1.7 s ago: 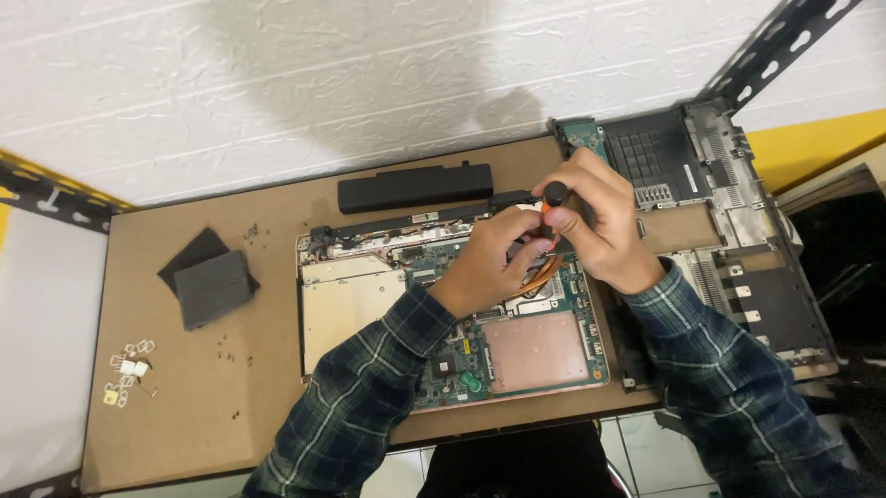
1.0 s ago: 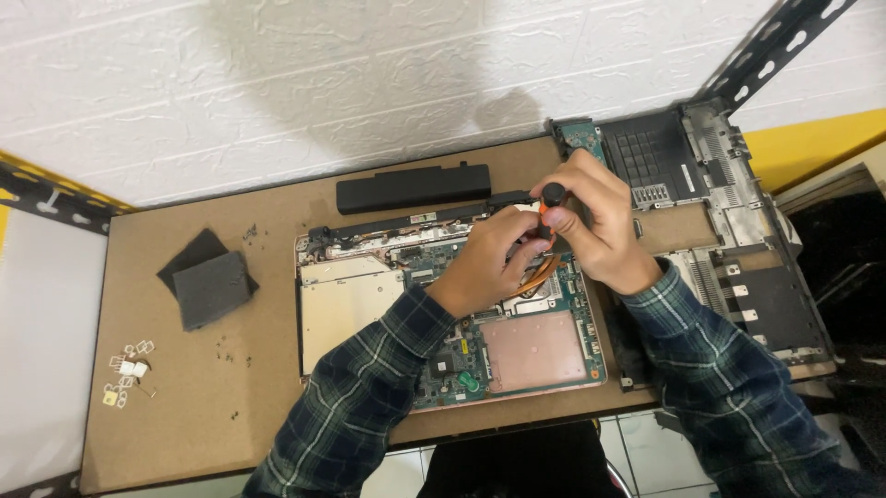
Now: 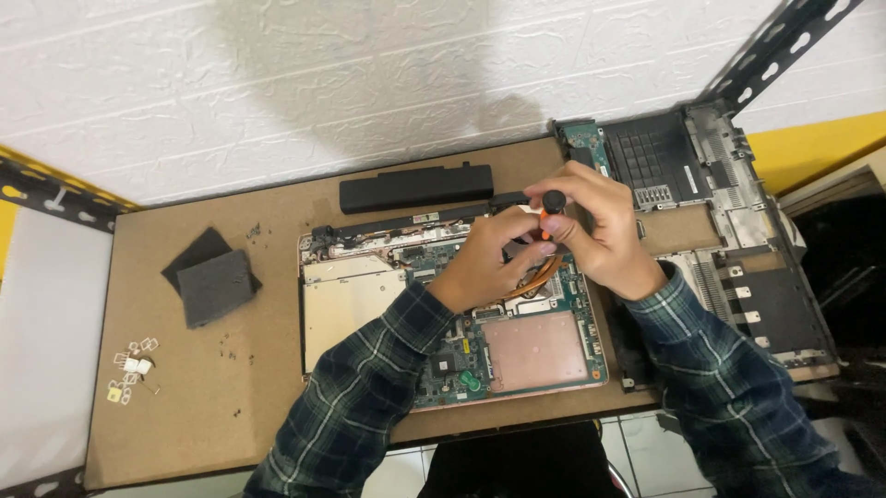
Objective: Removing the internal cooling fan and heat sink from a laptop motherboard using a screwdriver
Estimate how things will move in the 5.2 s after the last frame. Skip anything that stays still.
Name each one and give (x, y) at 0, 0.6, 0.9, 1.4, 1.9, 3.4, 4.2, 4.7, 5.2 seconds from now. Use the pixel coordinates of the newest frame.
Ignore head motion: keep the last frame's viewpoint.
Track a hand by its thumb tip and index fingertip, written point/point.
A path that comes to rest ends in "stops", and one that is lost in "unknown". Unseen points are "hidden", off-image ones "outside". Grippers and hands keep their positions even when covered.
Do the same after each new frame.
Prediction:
right hand: (540, 218)/(525, 194) (535, 209)/(535, 163) (534, 209)/(535, 158) (538, 211)/(541, 158) (533, 219)/(528, 165) (537, 216)/(531, 154) (555, 201)/(537, 158) (566, 195)/(536, 158) (559, 194)/(536, 155)

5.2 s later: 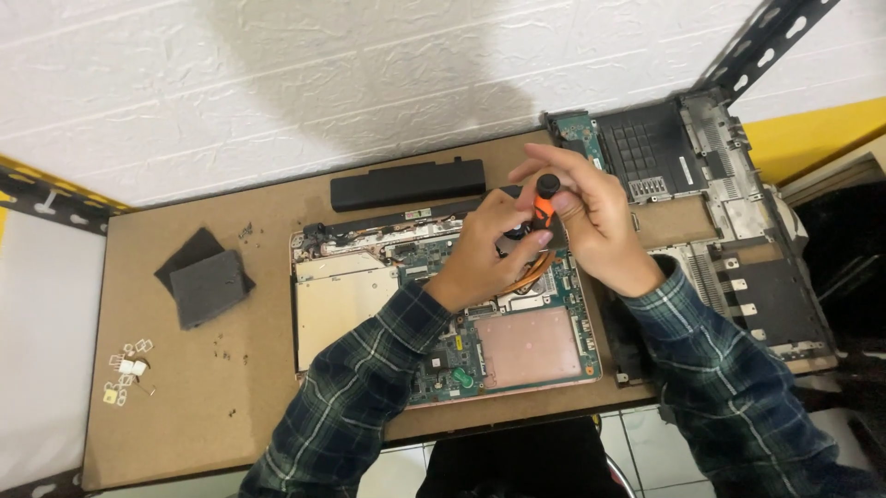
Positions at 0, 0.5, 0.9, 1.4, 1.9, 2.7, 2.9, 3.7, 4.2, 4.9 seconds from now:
right hand: (546, 188)/(522, 148) (550, 185)/(525, 144) (547, 190)/(523, 142) (547, 186)/(520, 143) (545, 186)/(519, 148) (533, 200)/(525, 139) (530, 206)/(521, 147) (554, 186)/(526, 140) (528, 210)/(537, 133) (527, 205)/(518, 170)

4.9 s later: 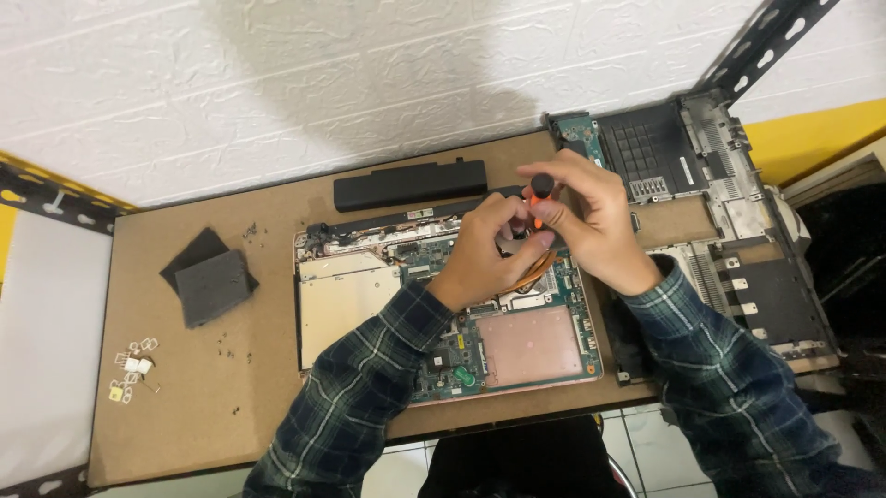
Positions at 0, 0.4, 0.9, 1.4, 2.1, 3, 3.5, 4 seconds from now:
orange and black screwdriver: (537, 202) (545, 205) (579, 187) (597, 179) (566, 197) (566, 196) (570, 193) (557, 188)
left hand: (553, 240)/(529, 230) (527, 233)/(536, 223) (546, 249)/(546, 229) (535, 226)/(541, 209) (223, 393)/(221, 391) (227, 413)/(227, 402) (169, 402)/(175, 392) (497, 226)/(500, 186)
right hand: (528, 204)/(519, 170) (541, 193)/(529, 166) (591, 164)/(581, 135) (616, 158)/(611, 126) (570, 179)/(577, 150) (571, 178)/(574, 150) (576, 179)/(582, 153) (561, 170)/(583, 153)

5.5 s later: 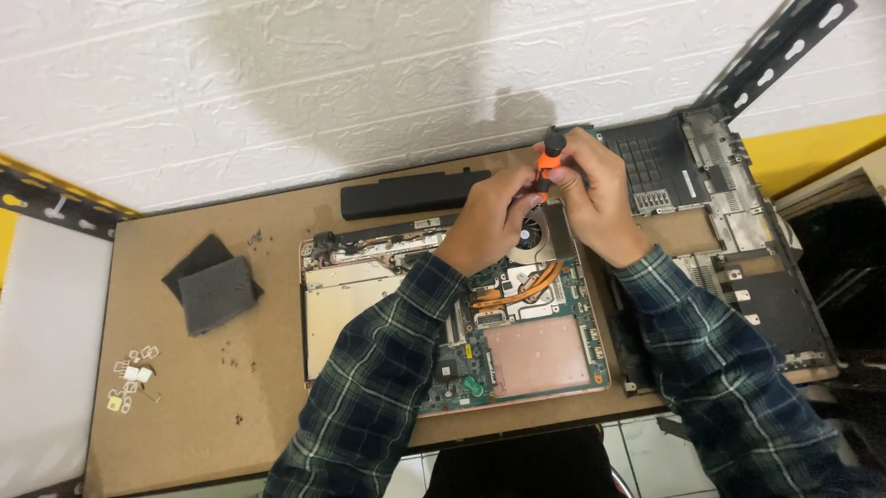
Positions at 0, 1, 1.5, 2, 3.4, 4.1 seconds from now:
left hand: (542, 194)/(544, 182) (549, 200)/(543, 188) (549, 194)/(553, 181) (550, 196)/(547, 183) (556, 193)/(545, 180) (554, 194)/(555, 164)

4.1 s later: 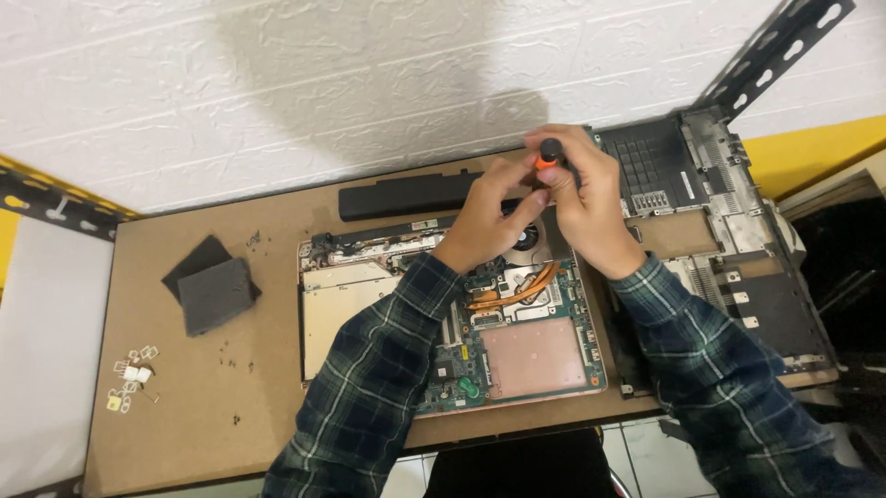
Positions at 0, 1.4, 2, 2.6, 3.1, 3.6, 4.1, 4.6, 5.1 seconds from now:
left hand: (549, 195)/(549, 166) (553, 198)/(537, 190) (553, 192)/(546, 176) (548, 196)/(547, 189) (544, 194)/(541, 184) (545, 198)/(540, 186) (547, 200)/(538, 186) stops

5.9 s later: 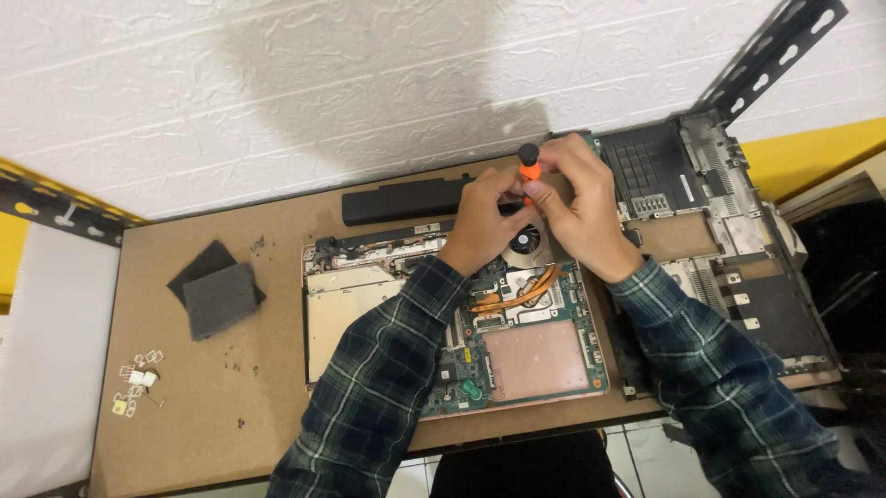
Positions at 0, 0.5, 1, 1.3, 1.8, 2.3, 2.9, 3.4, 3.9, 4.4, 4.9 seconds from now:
orange and black screwdriver: (529, 173) (543, 168) (579, 153) (584, 151) (587, 154) (566, 176) (573, 167) (572, 167) (563, 180) (575, 179) (577, 174)
tiny dark screw: hidden hidden hidden (540, 194) hidden hidden (229, 421) (232, 421) hidden hidden hidden
left hand: (547, 209)/(529, 195) (553, 211)/(531, 191) (539, 211)/(546, 181) (541, 201)/(546, 187) (524, 175)/(524, 167) (302, 262)/(308, 266) (223, 428)/(225, 421) (224, 425)/(226, 418) (290, 330)/(294, 314) (515, 269)/(511, 225) (524, 267)/(508, 222)
right hand: (523, 176)/(524, 162) (536, 169)/(535, 170) (584, 143)/(575, 139) (588, 138)/(577, 136) (596, 144)/(582, 142) (572, 173)/(562, 166) (580, 164)/(575, 157) (579, 164)/(581, 153) (567, 171)/(560, 170) (578, 182)/(569, 163) (586, 178)/(572, 167)

